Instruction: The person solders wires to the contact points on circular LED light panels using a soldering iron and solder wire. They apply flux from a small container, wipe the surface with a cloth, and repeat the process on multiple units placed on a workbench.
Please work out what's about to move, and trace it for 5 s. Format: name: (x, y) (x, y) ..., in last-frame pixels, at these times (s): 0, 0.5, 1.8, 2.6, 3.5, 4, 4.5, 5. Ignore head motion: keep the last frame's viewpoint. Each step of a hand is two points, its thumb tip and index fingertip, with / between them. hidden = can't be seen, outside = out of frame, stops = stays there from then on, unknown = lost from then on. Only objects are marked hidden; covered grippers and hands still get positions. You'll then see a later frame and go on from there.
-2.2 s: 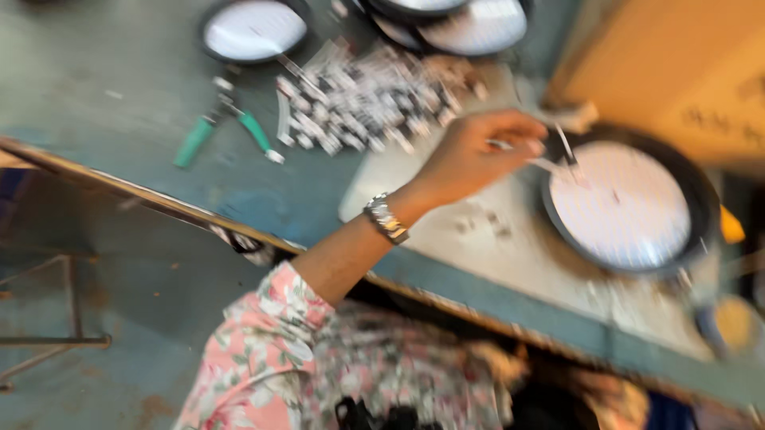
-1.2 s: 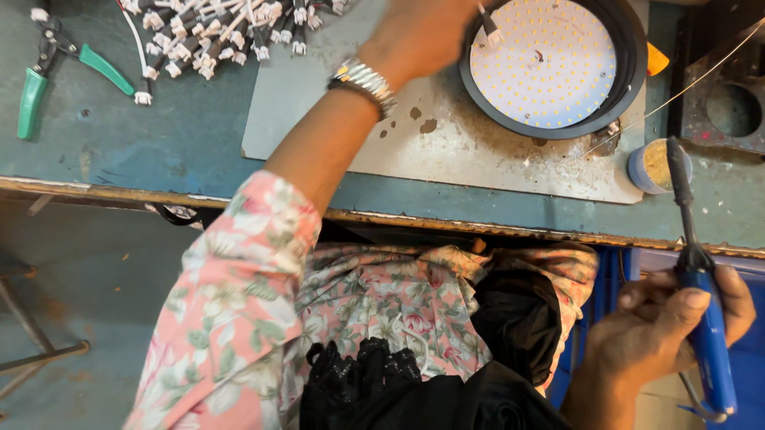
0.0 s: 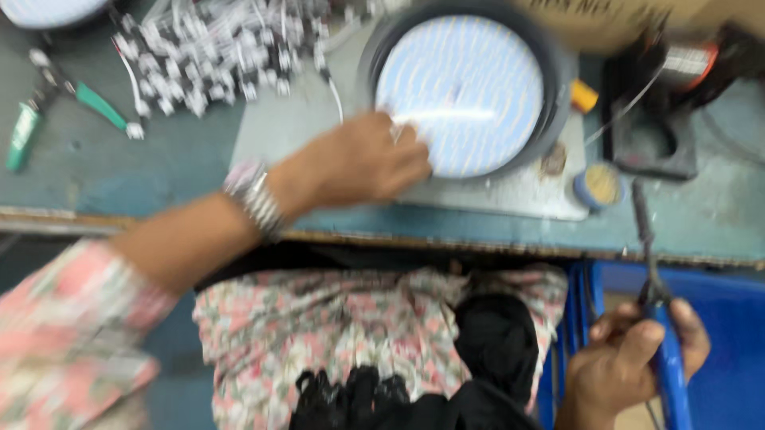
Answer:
round LED panel in black housing: (461, 93) (399, 197) (405, 205) (404, 204) (404, 204) (402, 205) (395, 205) (393, 204)
blue soldering iron: (659, 320) (536, 233) (487, 211) (486, 212) (484, 210) (482, 209) stops
left hand: (404, 174)/(404, 168) (347, 266)/(349, 240) (373, 204)/(376, 197) (382, 199)/(373, 196) (394, 219)/(390, 212) (404, 206)/(401, 200) (400, 208)/(397, 206) (397, 208)/(389, 209)
right hand: (658, 327)/(676, 315) (508, 248)/(536, 229) (460, 235)/(480, 205) (460, 234)/(479, 203) (458, 233)/(476, 204) (459, 235)/(476, 205) stops

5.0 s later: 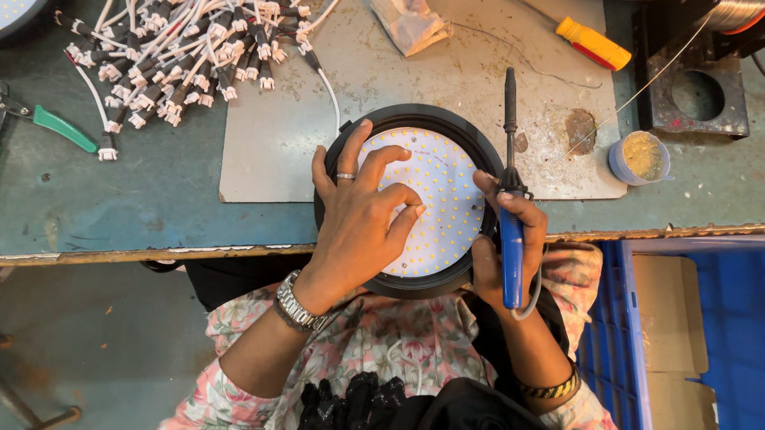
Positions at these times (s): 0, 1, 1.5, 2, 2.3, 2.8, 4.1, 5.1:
blue soldering iron: (510, 205) (514, 206) (507, 206) (505, 208) (527, 217) (713, 167) (514, 175) (526, 169)
small blue flux cup: (639, 158) (639, 158) (639, 158) (639, 158) (639, 158) (636, 153) (441, 196) (445, 188)
left hand: (420, 211)/(410, 213) (395, 211)/(402, 205) (410, 211)/(403, 207) (408, 209)/(401, 207) (406, 211)/(399, 208) (402, 207)/(394, 206) (412, 200)/(404, 196) (414, 199)/(404, 197)
right hand: (487, 237)/(504, 202) (485, 236)/(506, 203) (483, 236)/(501, 205) (485, 234)/(502, 204) (500, 241)/(532, 217) (603, 178)/(699, 160) (453, 240)/(493, 177) (459, 231)/(508, 167)

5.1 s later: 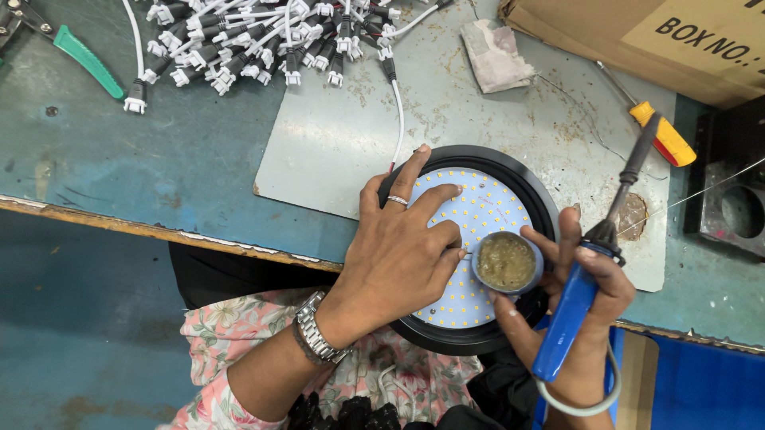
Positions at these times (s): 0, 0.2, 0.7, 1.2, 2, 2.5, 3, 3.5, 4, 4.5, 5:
round LED panel in black housing: (464, 248) (465, 249) (463, 251) (448, 253) (449, 256) (453, 255) (457, 254) (469, 246) stops
blue soldering iron: (591, 263) (617, 261) (738, 317) outside (732, 301) outside (740, 322) (669, 321) (638, 306) stops
small blue flux cup: (507, 263) (527, 262) (677, 261) (685, 264) stops
right hand: (493, 299)/(578, 260) (510, 298)/(602, 260) (639, 277)/outside (702, 298)/outside (736, 286)/(732, 286) outside outside/(738, 315) (695, 320)/(685, 319) (646, 298)/(641, 300) (653, 297)/(650, 299) (642, 293)/(641, 296)

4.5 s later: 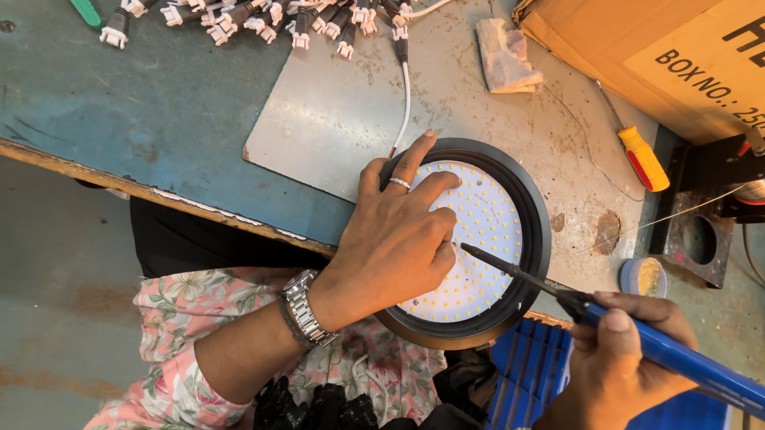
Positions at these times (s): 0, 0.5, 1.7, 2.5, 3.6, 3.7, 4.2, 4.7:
round LED panel in black housing: (453, 242) (453, 243) (451, 244) (435, 234) (450, 241) (451, 241) (455, 243) (434, 244)
blue soldering iron: (604, 317) (600, 314) (579, 271) (590, 298) (537, 284) (537, 285) (623, 320) (683, 319)
left hand: (441, 243)/(432, 239) (440, 242)/(432, 238) (439, 235)/(437, 222) (406, 188)/(424, 119) (453, 255)/(449, 251) (449, 254)/(446, 250) (447, 250)/(441, 245) (436, 249)/(432, 242)
right hand: (615, 310)/(611, 313) (606, 305)/(604, 308) (584, 304)/(602, 273) (559, 314)/(592, 287) (498, 297)/(536, 284) (499, 297)/(536, 284) (552, 315)/(618, 323) (583, 292)/(687, 308)

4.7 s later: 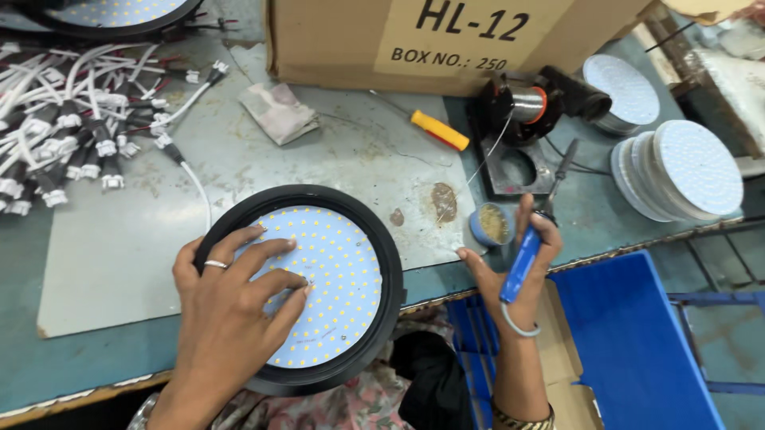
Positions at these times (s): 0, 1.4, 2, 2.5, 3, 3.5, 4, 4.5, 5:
round LED panel in black housing: (301, 288) (297, 288) (313, 275) (317, 270) stops
blue soldering iron: (534, 229) (600, 278) (543, 238) (419, 228) (411, 231) (417, 232) (418, 233) (418, 232) (428, 228)
small blue flux cup: (491, 225) (491, 225) (471, 232) (344, 272) (337, 276) stops
left hand: (305, 292)/(299, 287) (307, 292)/(298, 290) (315, 287)/(306, 283) (314, 279)/(312, 274) stops
right hand: (462, 250)/(531, 219) (561, 294)/(612, 250) (456, 253)/(530, 215) (367, 303)/(401, 244) (365, 304)/(392, 249) (368, 306)/(396, 248) (372, 308)/(400, 245) (371, 310)/(400, 245) (380, 308)/(413, 239)

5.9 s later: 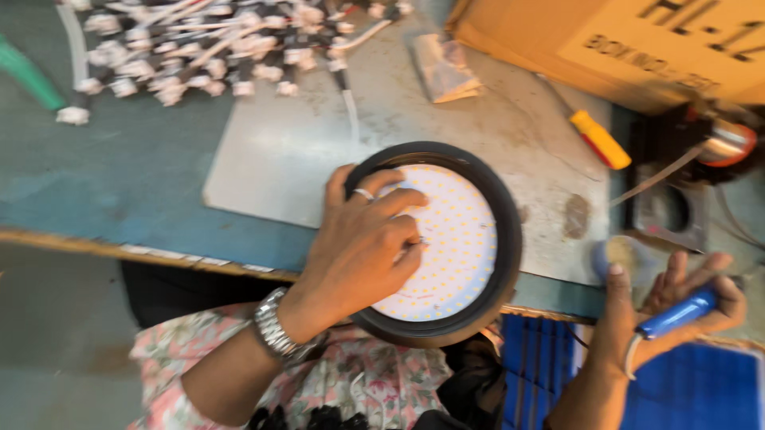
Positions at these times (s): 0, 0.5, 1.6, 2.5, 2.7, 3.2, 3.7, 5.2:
blue soldering iron: (703, 301) (688, 351) (700, 296) (584, 284) (584, 285) (580, 295) (577, 289) (590, 287)
right hand: (619, 275)/(703, 287) (706, 352)/(693, 339) (703, 281)/(689, 279) (588, 277)/(595, 275) (587, 278)/(592, 276) (580, 286)/(584, 284) (580, 282)/(585, 280) (592, 278)/(602, 276)

